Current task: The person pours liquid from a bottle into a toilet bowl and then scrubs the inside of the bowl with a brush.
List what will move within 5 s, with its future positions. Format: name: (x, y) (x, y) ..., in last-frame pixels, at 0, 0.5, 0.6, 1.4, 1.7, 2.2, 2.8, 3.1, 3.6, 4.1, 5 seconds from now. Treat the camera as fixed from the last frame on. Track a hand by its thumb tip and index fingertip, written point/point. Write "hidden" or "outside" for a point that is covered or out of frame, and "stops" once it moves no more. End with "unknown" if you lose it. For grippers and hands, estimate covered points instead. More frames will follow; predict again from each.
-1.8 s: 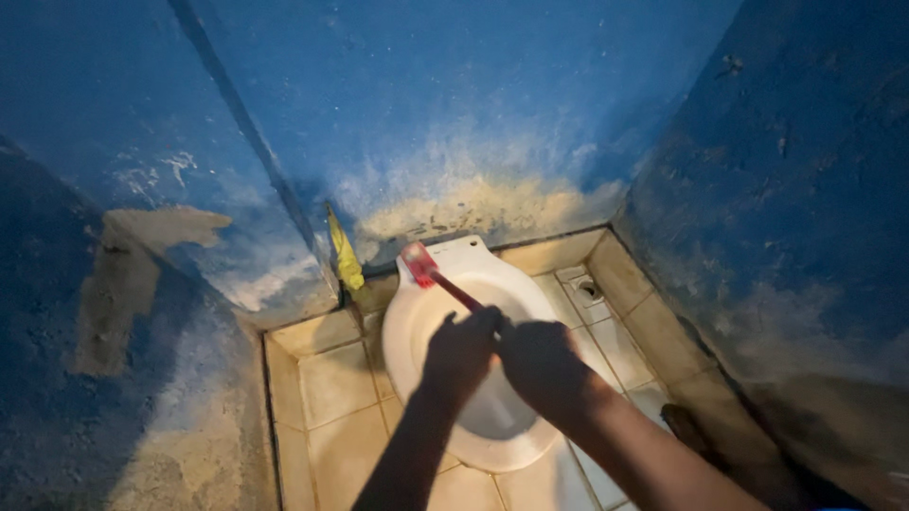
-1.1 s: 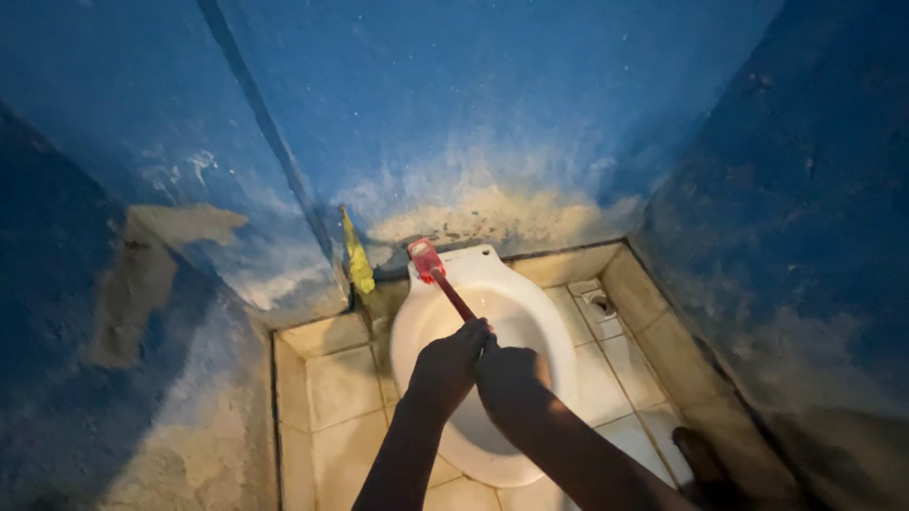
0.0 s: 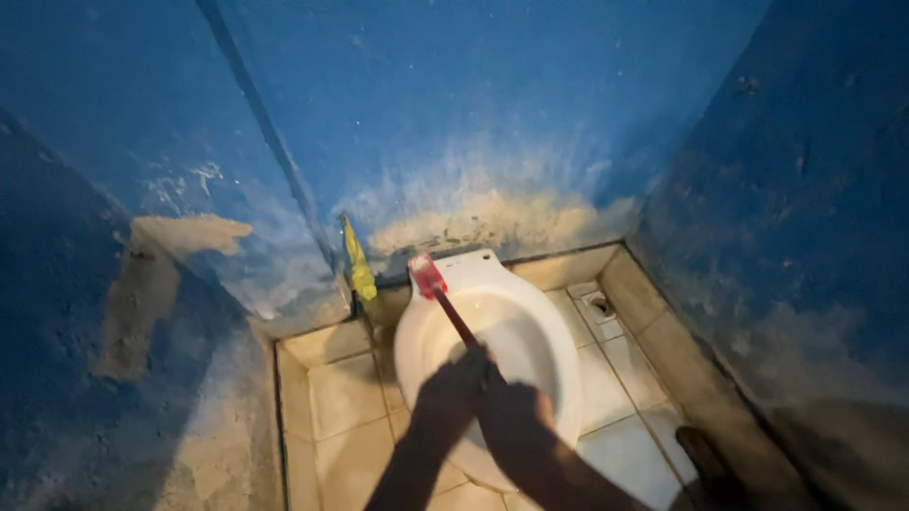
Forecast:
red long-handled toilet brush: (467, 338) (481, 334) (490, 319) (540, 328) (533, 305) (529, 279) (564, 305) (549, 294) (559, 288) (558, 303) (603, 313)
left hand: (487, 374)/(491, 355) (501, 372)/(500, 348) (506, 356)/(509, 336) (571, 372)/(569, 355) (561, 342)/(556, 332) (531, 292)/(523, 276) (550, 349)/(555, 302) (501, 330)/(503, 295) (499, 333)/(503, 307) (487, 340)/(483, 314) (461, 373)/(455, 346)
right hand: (503, 410)/(500, 368) (510, 400)/(509, 360) (508, 373)/(513, 353) (583, 384)/(569, 377) (574, 355)/(565, 335) (583, 278)/(553, 283) (604, 313)/(592, 322) (583, 307)/(572, 319) (586, 296)/(579, 312) (596, 323)/(590, 313) (629, 332)/(624, 338)

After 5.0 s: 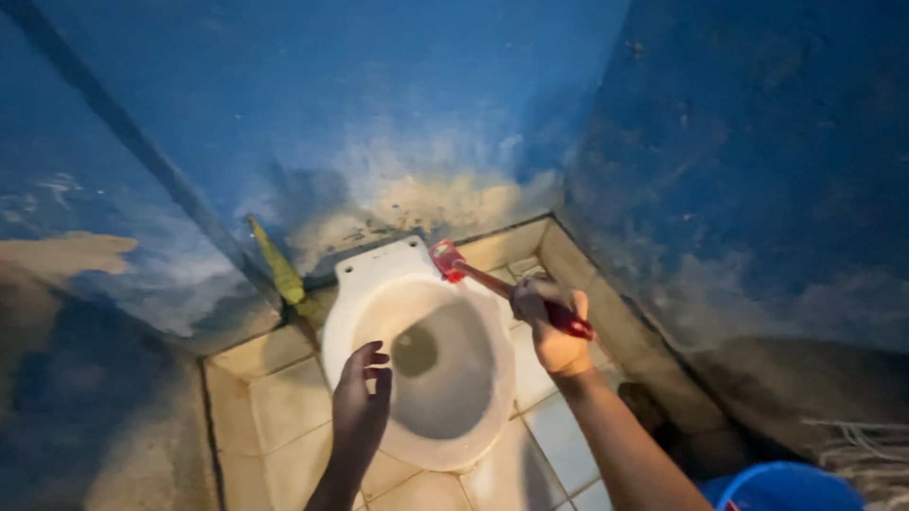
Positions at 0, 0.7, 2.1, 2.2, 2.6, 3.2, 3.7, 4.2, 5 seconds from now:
red long-handled toilet brush: (506, 291) (588, 422) (516, 376) (525, 377) (525, 374) (514, 380) (454, 329) (456, 310) (444, 316)
left hand: (385, 370)/(378, 345) (434, 371)/(425, 342) (504, 387)/(507, 351) (516, 391)/(515, 354) (515, 379)/(513, 357) (522, 386)/(518, 376) (464, 334)/(460, 332) (467, 312)/(466, 313) (464, 323)/(458, 310)
right hand: (530, 305)/(528, 312) (573, 395)/(570, 401) (537, 433)/(535, 426) (546, 429)/(545, 428) (552, 434)/(546, 426) (547, 439)/(551, 444) (482, 375)/(472, 361) (479, 359)/(467, 346) (450, 363)/(444, 353)

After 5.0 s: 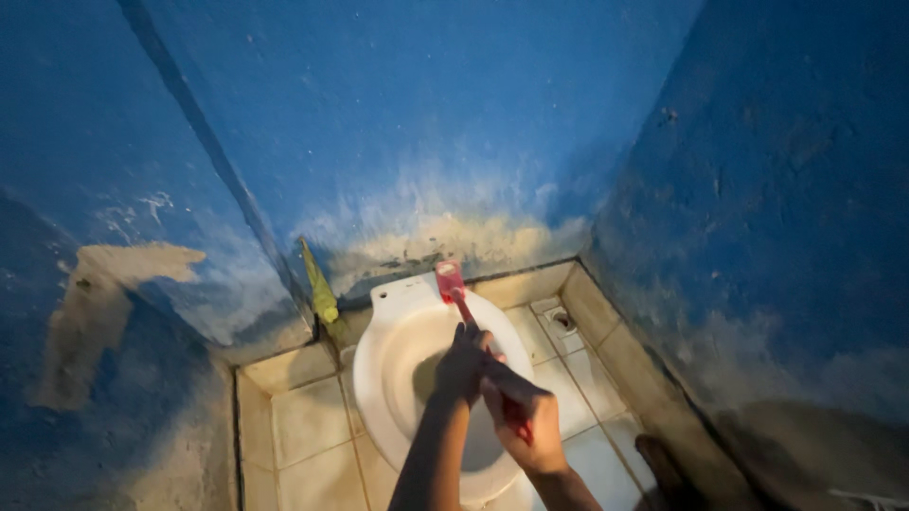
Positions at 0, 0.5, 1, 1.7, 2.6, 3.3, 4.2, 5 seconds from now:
red long-handled toilet brush: (479, 343) (464, 341) (423, 370) (417, 378) (424, 349) (451, 352) (437, 380) (455, 411)
left hand: (495, 351)/(489, 339) (463, 334)/(467, 333) (445, 374)/(437, 371) (433, 374)/(427, 369) (440, 349)/(433, 346) (453, 356)/(454, 344) (419, 410)/(419, 364) (397, 414)/(404, 377)
right hand: (485, 390)/(480, 380) (482, 374)/(476, 361) (459, 431)/(446, 409) (441, 424)/(433, 408) (453, 391)/(443, 375) (490, 388)/(478, 383) (489, 441)/(493, 421) (528, 483)/(517, 442)

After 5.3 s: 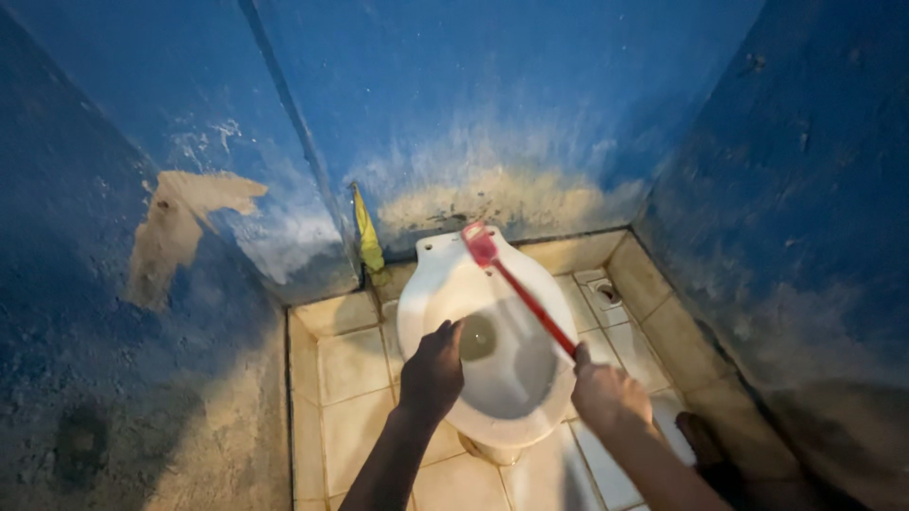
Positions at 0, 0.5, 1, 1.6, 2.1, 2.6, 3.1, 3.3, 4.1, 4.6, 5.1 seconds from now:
red long-handled toilet brush: (540, 314) (557, 342) (576, 331) (564, 349) (553, 347) (544, 339) (543, 370) (540, 339) (541, 348) (542, 362) (569, 368)
left hand: (449, 354)/(457, 323) (460, 360)/(460, 326) (462, 359)/(464, 330) (461, 345)/(471, 314) (443, 348)/(450, 319) (437, 347)/(439, 318) (436, 343)/(436, 314) (433, 346)/(433, 317) (423, 352)/(423, 322) (440, 354)/(441, 323) (476, 353)/(474, 316)
right hand: (577, 362)/(584, 370) (616, 405)/(615, 391) (605, 351)/(603, 338) (584, 350)/(589, 344) (573, 357)/(575, 356) (565, 358)/(566, 354) (566, 371)/(569, 370) (563, 361)/(564, 361) (563, 364)/(565, 363) (574, 373)/(572, 371) (584, 381)/(587, 375)

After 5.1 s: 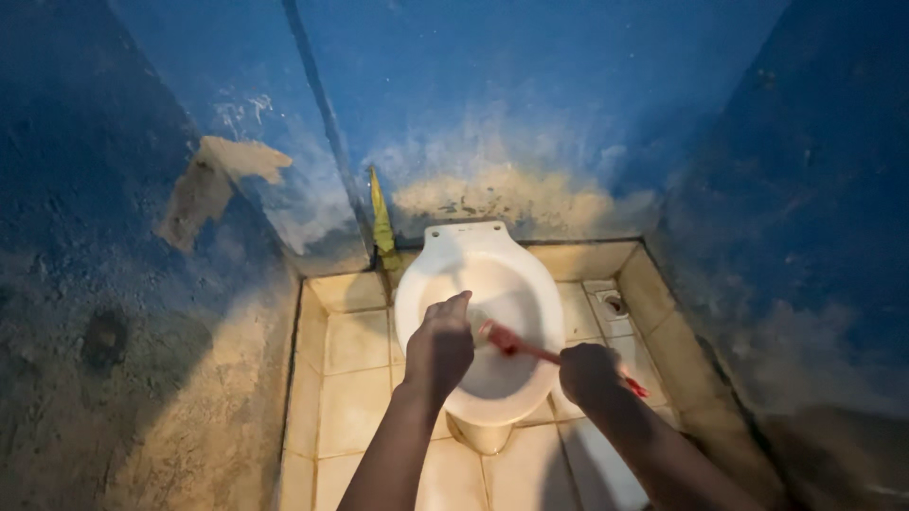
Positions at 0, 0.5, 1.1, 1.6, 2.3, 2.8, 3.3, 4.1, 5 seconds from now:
red long-handled toilet brush: (557, 361) (554, 366) (546, 372) (532, 350) (529, 345) (522, 366) (515, 354) (536, 352) (537, 348)
left hand: (463, 329)/(465, 295) (479, 336)/(477, 300) (480, 328)/(480, 294) (461, 331)/(466, 305) (451, 324)/(457, 294) (443, 318)/(450, 291) (412, 312)/(418, 285) (469, 315)/(472, 287) (435, 308)/(433, 280)
right hand: (569, 374)/(573, 370) (568, 377)/(573, 372) (563, 375)/(564, 369) (539, 354)/(546, 345) (540, 350)/(546, 340) (548, 371)/(551, 363) (536, 369)/(540, 362) (556, 355)/(561, 357) (550, 347)/(563, 347)

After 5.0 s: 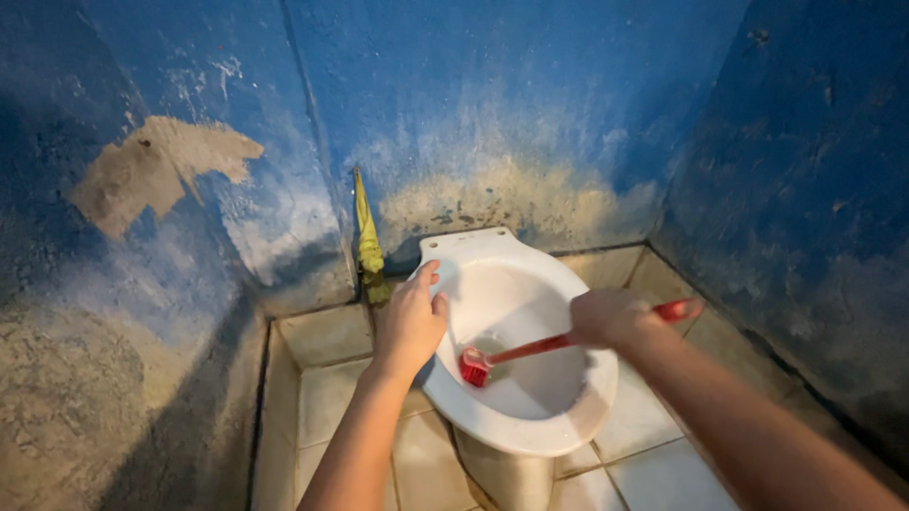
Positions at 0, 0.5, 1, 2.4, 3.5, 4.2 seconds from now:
red long-handled toilet brush: (565, 339) (545, 377) (566, 295) (513, 325) (513, 294) (519, 321)
left hand: (441, 296)/(435, 263) (448, 303)/(441, 270) (450, 307)/(448, 278) (506, 339)/(503, 332) (523, 303)/(523, 283) (520, 320)/(517, 314)
right hand: (581, 334)/(596, 333) (560, 376)/(570, 376) (572, 296)/(601, 311) (533, 314)/(527, 292) (536, 245)/(538, 252) (531, 289)/(536, 294)

